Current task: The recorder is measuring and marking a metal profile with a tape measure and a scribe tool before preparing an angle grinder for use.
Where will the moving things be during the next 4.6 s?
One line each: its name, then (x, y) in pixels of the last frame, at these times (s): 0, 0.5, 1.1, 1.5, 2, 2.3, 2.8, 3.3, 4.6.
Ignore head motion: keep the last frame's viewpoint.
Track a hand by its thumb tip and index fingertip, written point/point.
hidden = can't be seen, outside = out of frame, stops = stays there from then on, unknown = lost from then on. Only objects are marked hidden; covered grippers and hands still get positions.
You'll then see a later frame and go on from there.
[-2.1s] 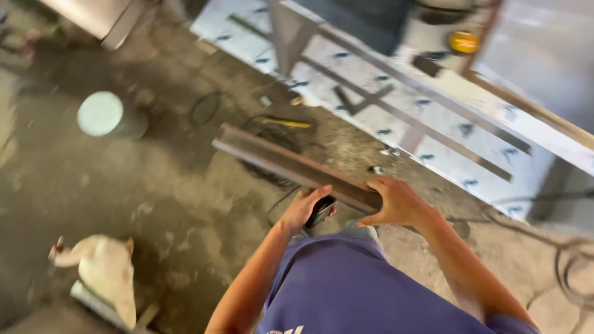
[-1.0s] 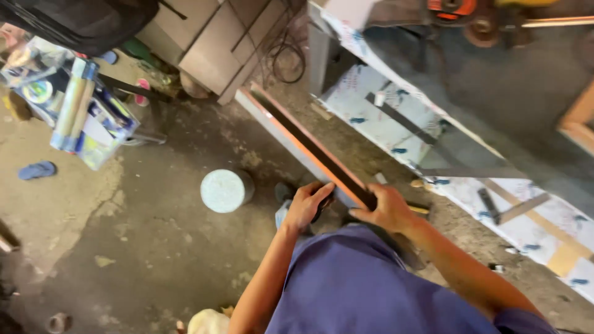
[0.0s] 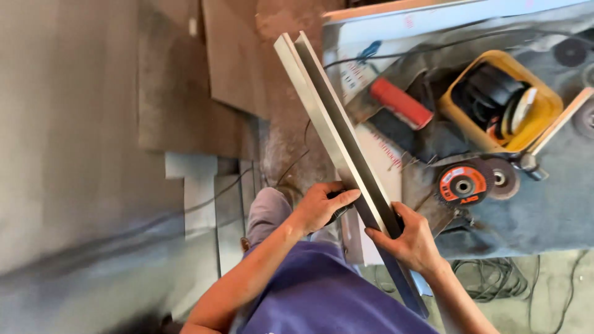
steel U-channel profile: (355, 176) (366, 17) outside outside outside outside outside outside outside
black tape measure with yellow blade: (338, 204) (334, 44) outside outside outside outside outside outside outside
left hand: (354, 194)/(359, 193) (354, 38)/(356, 52) outside outside outside outside outside outside outside
right hand: (369, 233)/(384, 221) (348, 88)/(365, 86) outside outside outside outside outside outside outside

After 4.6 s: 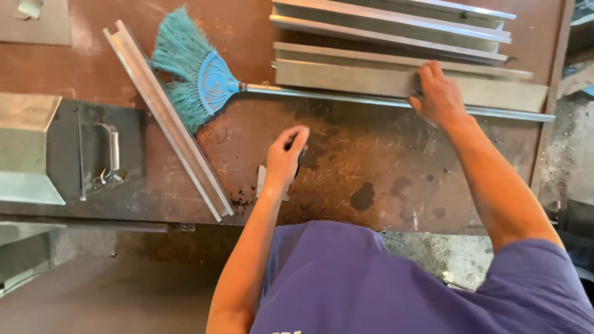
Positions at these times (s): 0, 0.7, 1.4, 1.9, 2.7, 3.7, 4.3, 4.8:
steel U-channel profile: (170, 122) (170, 122) (183, 119) (354, 59) (344, 72) stops
steel U-channel profile: (408, 86) (368, 127) (359, 174) (362, 171) (353, 169) (357, 169) (353, 173) (359, 166)
black tape measure with yellow blade: (296, 158) (273, 158) (227, 185) (339, 176) (265, 183) (255, 196) (257, 188) (252, 193)
thin metal scribe with loop end: hidden hidden hidden hidden hidden hidden (297, 184) (316, 194)
left hand: (304, 133)/(306, 131) (287, 147)/(281, 143) (226, 158)/(235, 160) (359, 164)/(354, 164) (271, 157)/(263, 152) (271, 184)/(266, 174) (272, 188)/(256, 166) (257, 174)/(256, 176)
right hand: (410, 100)/(418, 73) (384, 145)/(393, 122) (318, 159)/(323, 149) (386, 105)/(389, 79) (333, 177)/(336, 154) (341, 176)/(342, 150) (271, 183)/(276, 181) (291, 157)/(299, 148)

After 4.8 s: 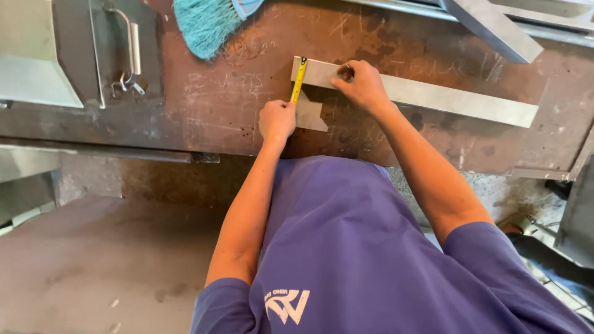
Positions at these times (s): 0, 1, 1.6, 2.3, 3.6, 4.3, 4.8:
steel U-channel profile: (415, 93) (419, 95) (417, 97) (431, 102) (417, 92) (451, 103) (501, 114)
black tape measure with yellow blade: (284, 125) (388, 138) (478, 172) (420, 151) (300, 106) (313, 132) (364, 147)
thin metal scribe with loop end: (362, 124) (398, 148) hidden hidden hidden hidden hidden
left hand: (291, 102)/(289, 106) (393, 113)/(383, 118) (383, 104)/(392, 78) (446, 140)/(444, 118) (292, 76)/(299, 87) (324, 90)/(347, 98) (388, 97)/(419, 94)
right hand: (333, 83)/(342, 74) (402, 103)/(389, 108) (493, 135)/(483, 143) (445, 118)/(427, 122) (378, 102)/(403, 79) (438, 118)/(443, 80) (500, 140)/(516, 96)

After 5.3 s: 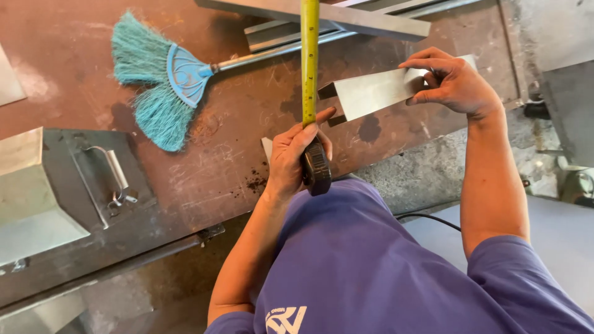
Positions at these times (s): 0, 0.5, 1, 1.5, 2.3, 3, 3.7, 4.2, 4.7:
steel U-channel profile: (404, 85) (392, 85) (383, 90) (385, 91) (365, 93) (425, 82) (379, 90) (404, 91) (404, 91)
black tape measure with yellow blade: (316, 167) (299, 168) (282, 170) (280, 167) (261, 164) (292, 154) (356, 131) (353, 123) (282, 147)
thin metal scribe with loop end: hidden hidden (376, 101) hidden hidden (509, 97) (456, 102) (448, 112) (484, 115)
left hand: (310, 127)/(330, 111) (289, 128)/(303, 111) (270, 136)/(277, 123) (266, 136)/(273, 134) (254, 137)/(257, 130) (283, 124)/(286, 116) (380, 106)/(364, 119) (376, 100)/(361, 113) (299, 122)/(286, 129)
right hand: (410, 106)/(403, 69) (385, 105)/(379, 72) (361, 107)/(365, 83) (358, 109)/(366, 90) (440, 75)/(425, 73) (491, 78)/(491, 79) (453, 80)/(451, 80) (453, 83)/(452, 82) (492, 83)/(495, 76)

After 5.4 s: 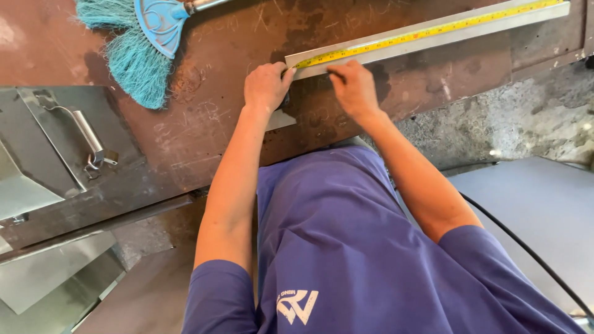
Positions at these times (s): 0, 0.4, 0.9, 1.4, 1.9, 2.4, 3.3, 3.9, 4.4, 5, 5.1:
black tape measure with yellow blade: (278, 96) (275, 95) (271, 92) (270, 95) (270, 94) (271, 95) (271, 94) (270, 94) (270, 96) (270, 102) (270, 112)
thin metal scribe with loop end: (331, 73) (313, 76) (309, 77) (309, 77) (309, 75) (305, 74) (305, 73) (306, 73) (304, 71) (350, 113) (360, 100)
left hand: (293, 71)/(284, 72) (289, 70)/(286, 72) (289, 69)/(287, 69) (288, 71)/(286, 70) (289, 71)/(286, 70) (289, 73)/(287, 70) (289, 71)/(286, 69) (288, 72)/(286, 69) (289, 70)/(285, 68) (293, 79)/(284, 81) (293, 89)/(287, 93)
right hand: (333, 76)/(330, 67) (312, 77)/(308, 68) (308, 77)/(305, 71) (307, 77)/(305, 72) (307, 76)/(306, 71) (308, 76)/(306, 75) (306, 76)/(306, 73) (306, 75)/(308, 73) (305, 75)/(307, 73) (336, 70)/(337, 79) (366, 49)/(364, 46)

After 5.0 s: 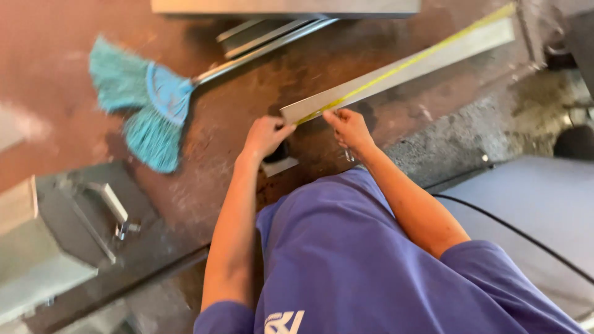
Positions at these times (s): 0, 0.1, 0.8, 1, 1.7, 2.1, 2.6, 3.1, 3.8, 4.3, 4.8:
steel U-channel profile: (401, 72) (401, 72) (401, 72) (396, 77) (370, 88) (313, 94) (334, 156) (335, 190) (403, 333) outside outside
black tape measure with yellow blade: (274, 150) (276, 159) (298, 165) (288, 180) (220, 193) (177, 212) (177, 212) hidden hidden hidden hidden
thin metal scribe with loop end: (346, 148) (353, 137) (370, 101) (398, 108) hidden hidden hidden hidden hidden hidden hidden
left hand: (291, 128)/(283, 131) (293, 137)/(288, 140) (322, 139)/(315, 129) (303, 147)/(296, 141) (222, 181)/(209, 181) (206, 182)/(180, 176) (305, 180)/(299, 155) (298, 189)/(291, 171) (346, 329)/(365, 317) outside outside/(359, 327)
right hand: (327, 115)/(329, 121) (350, 95)/(347, 92) (356, 108)/(356, 109) (353, 114)/(360, 76) (345, 109)/(339, 84) (294, 129)/(311, 109) (347, 157)/(348, 167) (369, 205)/(362, 204) outside outside outside

